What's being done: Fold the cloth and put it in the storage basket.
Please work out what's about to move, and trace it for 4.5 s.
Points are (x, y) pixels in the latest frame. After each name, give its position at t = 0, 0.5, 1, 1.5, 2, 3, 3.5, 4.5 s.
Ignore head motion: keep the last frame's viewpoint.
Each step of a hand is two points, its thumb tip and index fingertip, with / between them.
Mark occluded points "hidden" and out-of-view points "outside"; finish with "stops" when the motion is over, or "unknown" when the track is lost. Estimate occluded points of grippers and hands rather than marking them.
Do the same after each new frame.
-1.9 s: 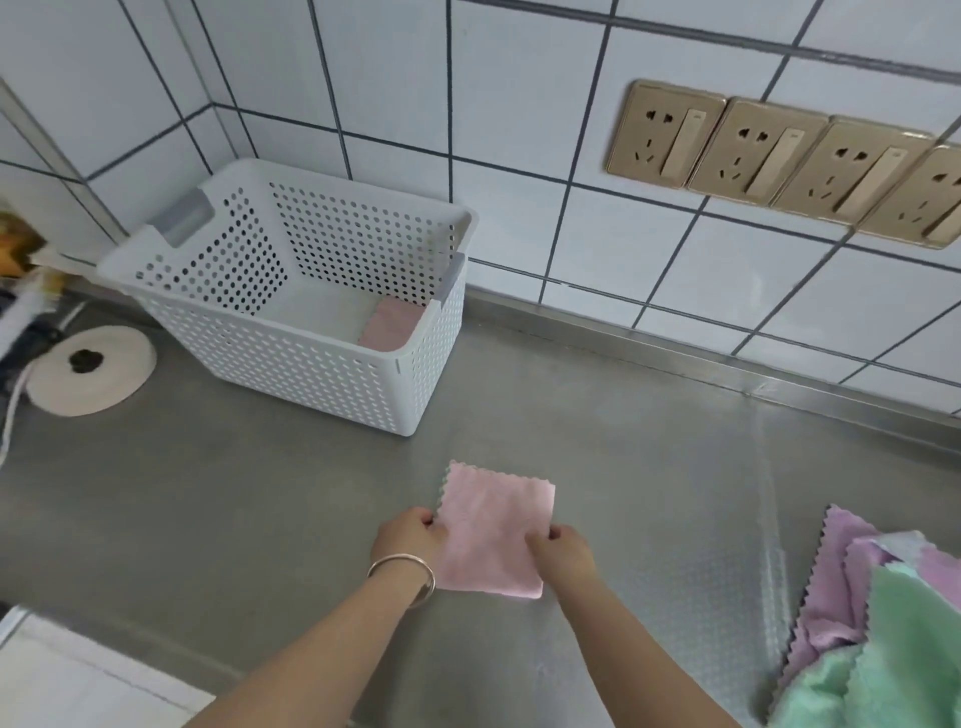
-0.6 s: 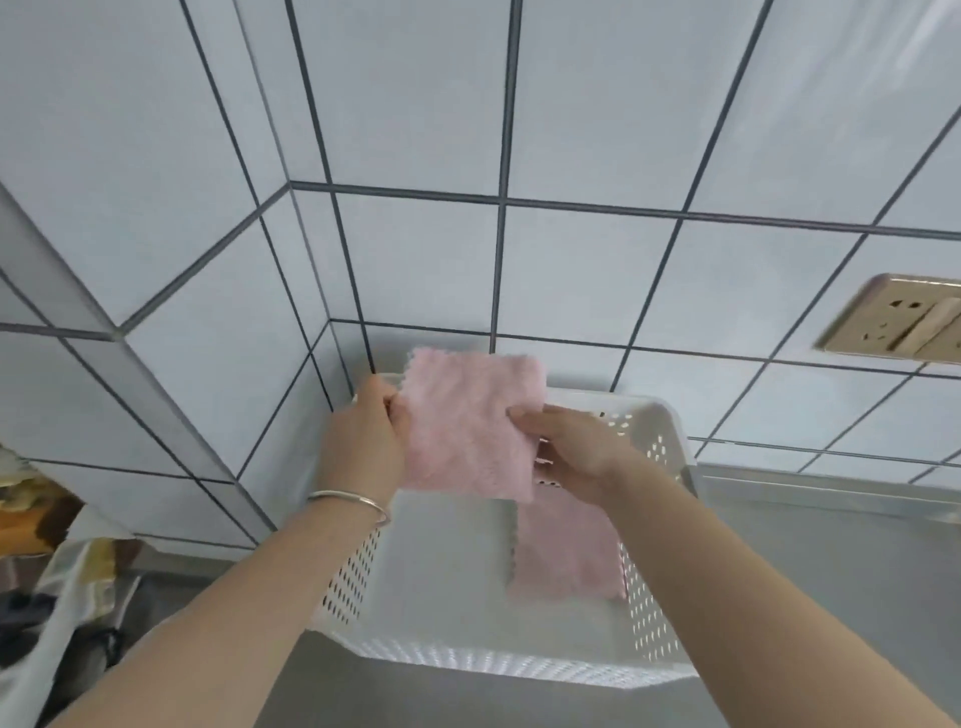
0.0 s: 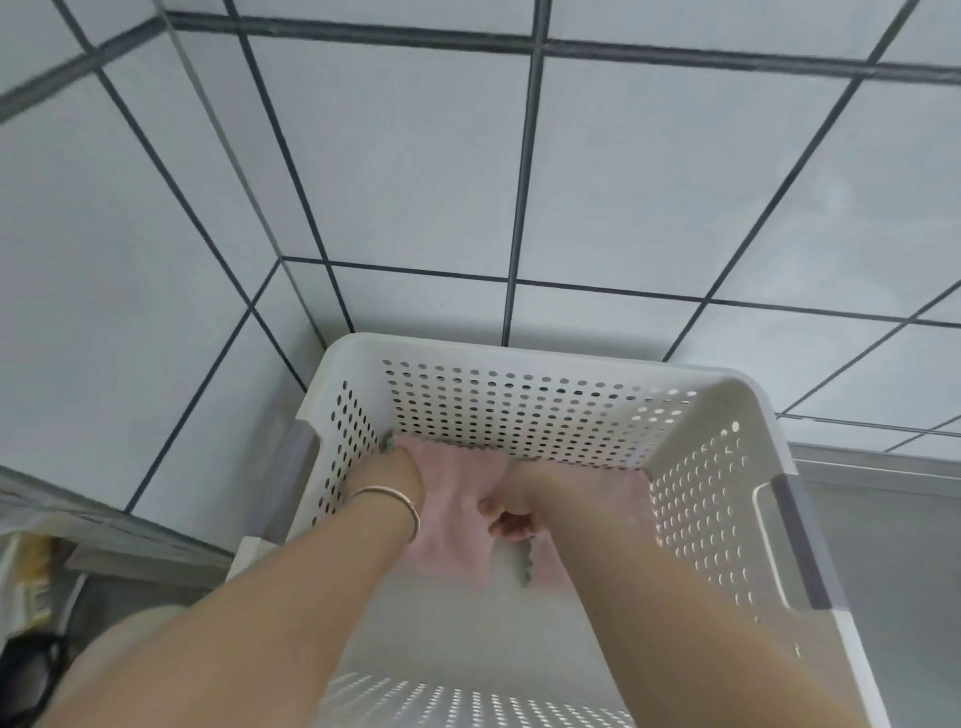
pink folded cloth: (449, 507) (452, 513) (492, 541) stops
left hand: (380, 475)/(384, 452) (402, 475)/(398, 465) (766, 520)/(790, 529) outside outside unknown
right hand: (487, 512)/(490, 513) (496, 503)/(503, 512) (806, 492)/(796, 501) outside outside unknown

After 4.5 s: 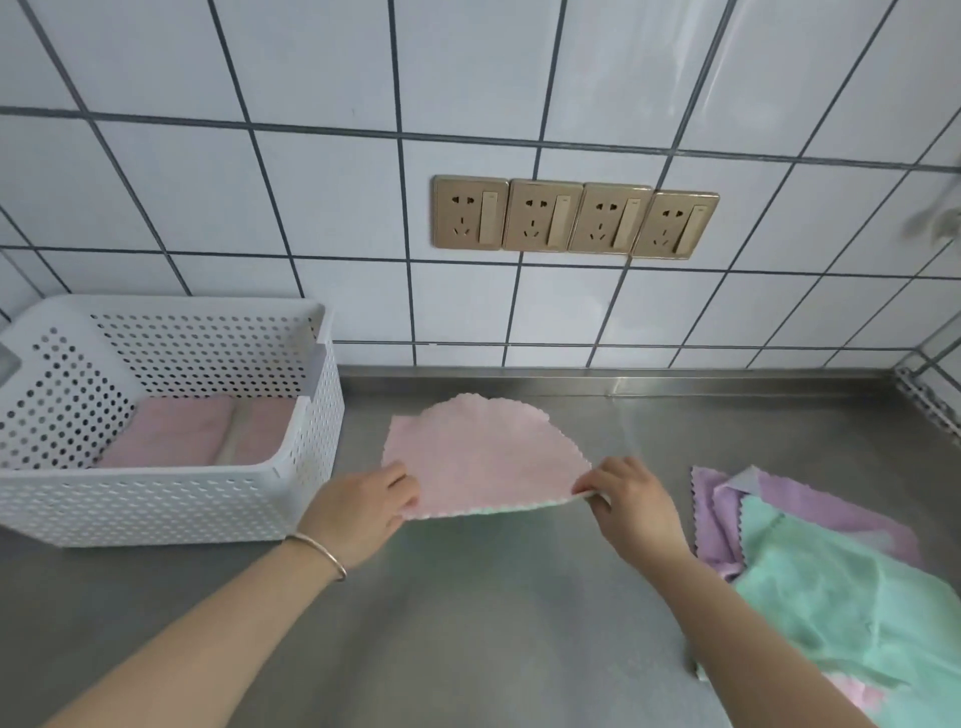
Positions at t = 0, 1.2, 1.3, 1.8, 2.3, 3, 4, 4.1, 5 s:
green and pink cloth: (483, 462) (484, 592) (482, 593) (484, 579) (484, 579) (484, 589) (487, 583) stops
left hand: (396, 532)/(404, 514) (386, 489)/(383, 500) (381, 491)/(375, 501) (424, 641)/(434, 616) (417, 720)/(421, 662) (387, 660)/(403, 672) (390, 544)/(383, 543) (390, 542)/(380, 540) (485, 630)/(485, 575)
right hand: (595, 516)/(577, 505) (584, 500)/(587, 502) (586, 504)/(587, 501) (552, 650)/(539, 613) outside/(558, 691) (605, 667)/(604, 692) (568, 533)/(569, 543) (568, 533)/(569, 537) (577, 596)/(606, 596)

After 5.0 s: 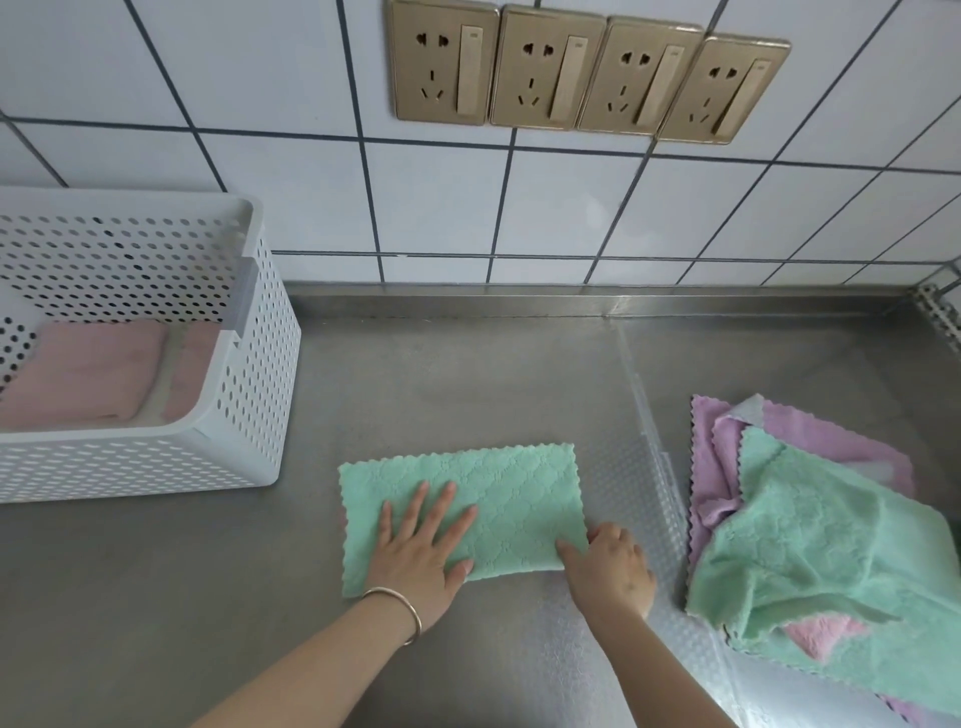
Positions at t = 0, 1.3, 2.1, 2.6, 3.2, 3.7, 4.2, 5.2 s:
green and pink cloth: (466, 513) (401, 523) (402, 527) (401, 533) (285, 464) outside (59, 362) hidden
left hand: (467, 569)/(466, 511) (359, 472)/(354, 476) (404, 545)/(398, 483) (361, 540)/(349, 552) (196, 470)/(149, 479) outside outside/(25, 343) (413, 424)/(406, 423)
right hand: (564, 532)/(594, 529) (439, 617)/(429, 498) (412, 553)/(424, 485) (445, 526)/(455, 519) (383, 441)/(367, 462) (44, 269)/(41, 284) (123, 359)/(121, 360) (429, 414)/(435, 435)

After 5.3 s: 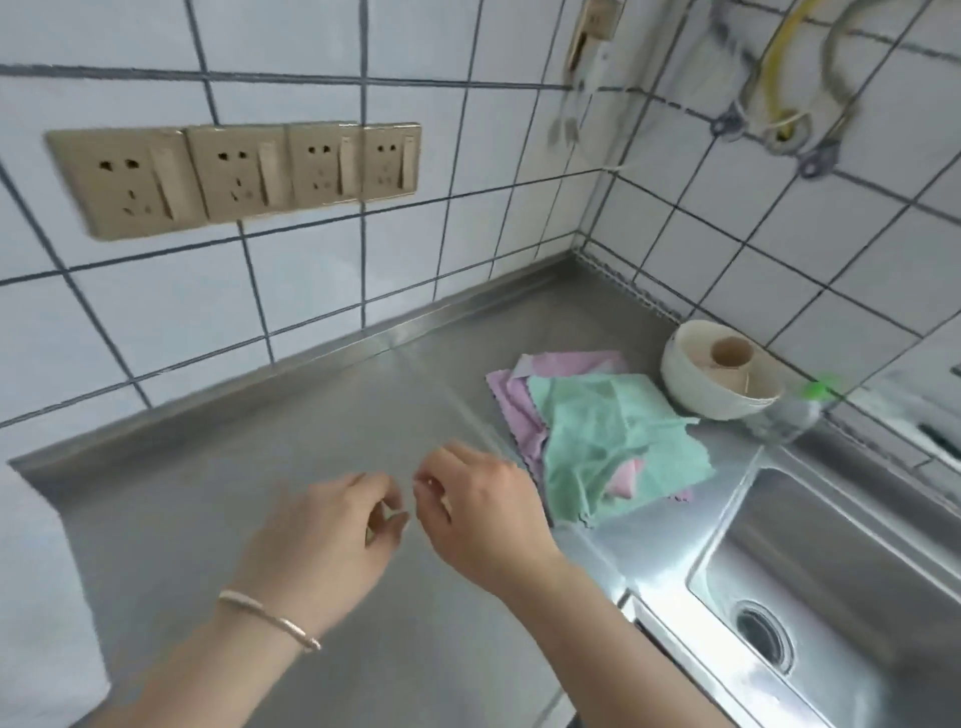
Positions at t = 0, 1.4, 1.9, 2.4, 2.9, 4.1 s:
green and pink cloth: (598, 443) (526, 438) (365, 374) (385, 548) stops
left hand: (409, 501)/(405, 496) (442, 417)/(437, 436) (194, 421)/(212, 415) outside (305, 605)/(299, 614) (391, 692)/(375, 663)
right hand: (425, 479)/(426, 490) (566, 390)/(609, 364) (472, 333)/(457, 333) (529, 605)/(507, 592) (447, 485)/(452, 502) (466, 618)/(444, 592)

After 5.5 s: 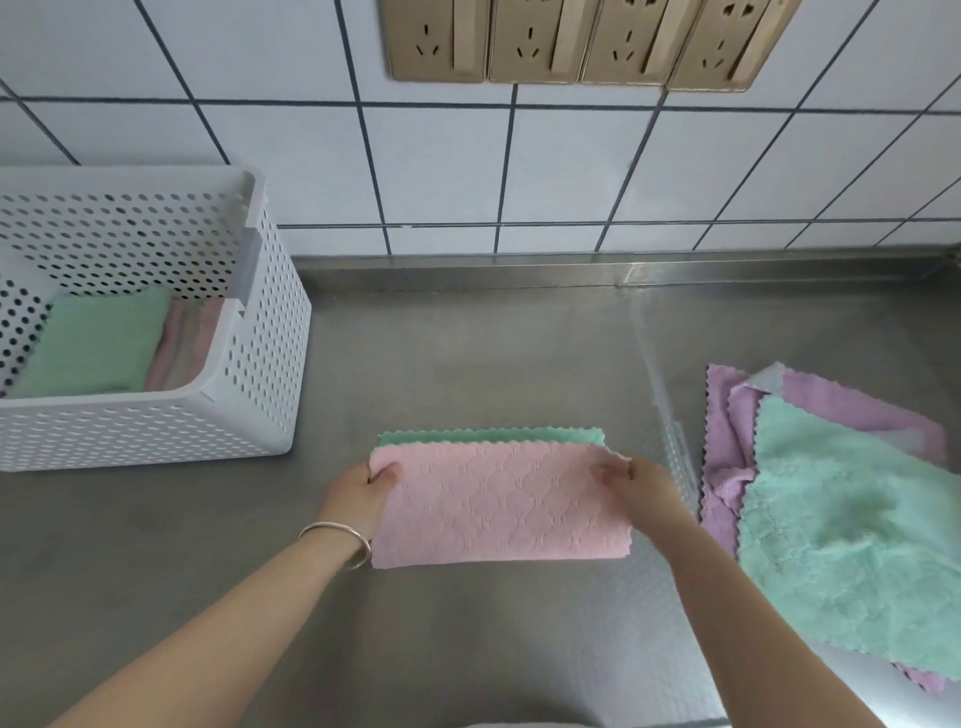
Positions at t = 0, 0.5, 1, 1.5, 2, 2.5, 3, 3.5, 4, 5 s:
green and pink cloth: (500, 498) (499, 487) (499, 484) (495, 486) (487, 483) (451, 479) (430, 487) (432, 487) (432, 487) (419, 467)
left hand: (394, 461)/(397, 469) (391, 446)/(385, 453) (398, 446)/(372, 453) (485, 532)/(484, 485) (505, 486)/(498, 451) (435, 451)/(450, 460) (383, 465)/(387, 479) (371, 476)/(357, 440) (433, 486)/(424, 449) (371, 484)/(351, 483)
right hand: (601, 468)/(601, 476) (597, 449)/(593, 459) (606, 445)/(628, 440) (601, 513)/(625, 519) (586, 521)/(587, 511) (473, 538)/(459, 486) (469, 581)/(459, 486) (459, 553)/(446, 502) (454, 505)/(466, 445) (479, 465)/(480, 485)

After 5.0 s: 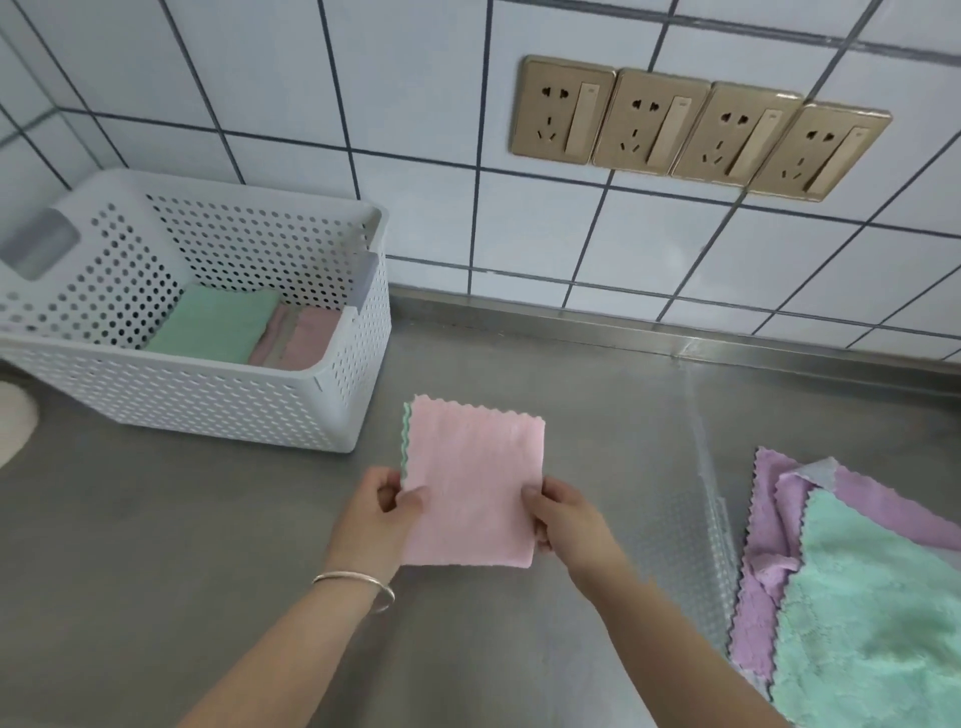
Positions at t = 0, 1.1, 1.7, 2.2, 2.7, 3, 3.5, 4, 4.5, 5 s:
green and pink cloth: (470, 483) (288, 312) (325, 345) (297, 332) stops
green and pink cloth: (877, 623) (877, 623) (877, 623) (877, 623) (877, 623) (877, 623) (877, 623) (912, 644) (708, 484) (563, 355)
left hand: (429, 487)/(412, 483) (263, 308)/(276, 313) (289, 335)/(305, 312) unknown
right hand: (526, 492)/(526, 510) (340, 310)/(351, 307) (345, 370)/(357, 372) unknown

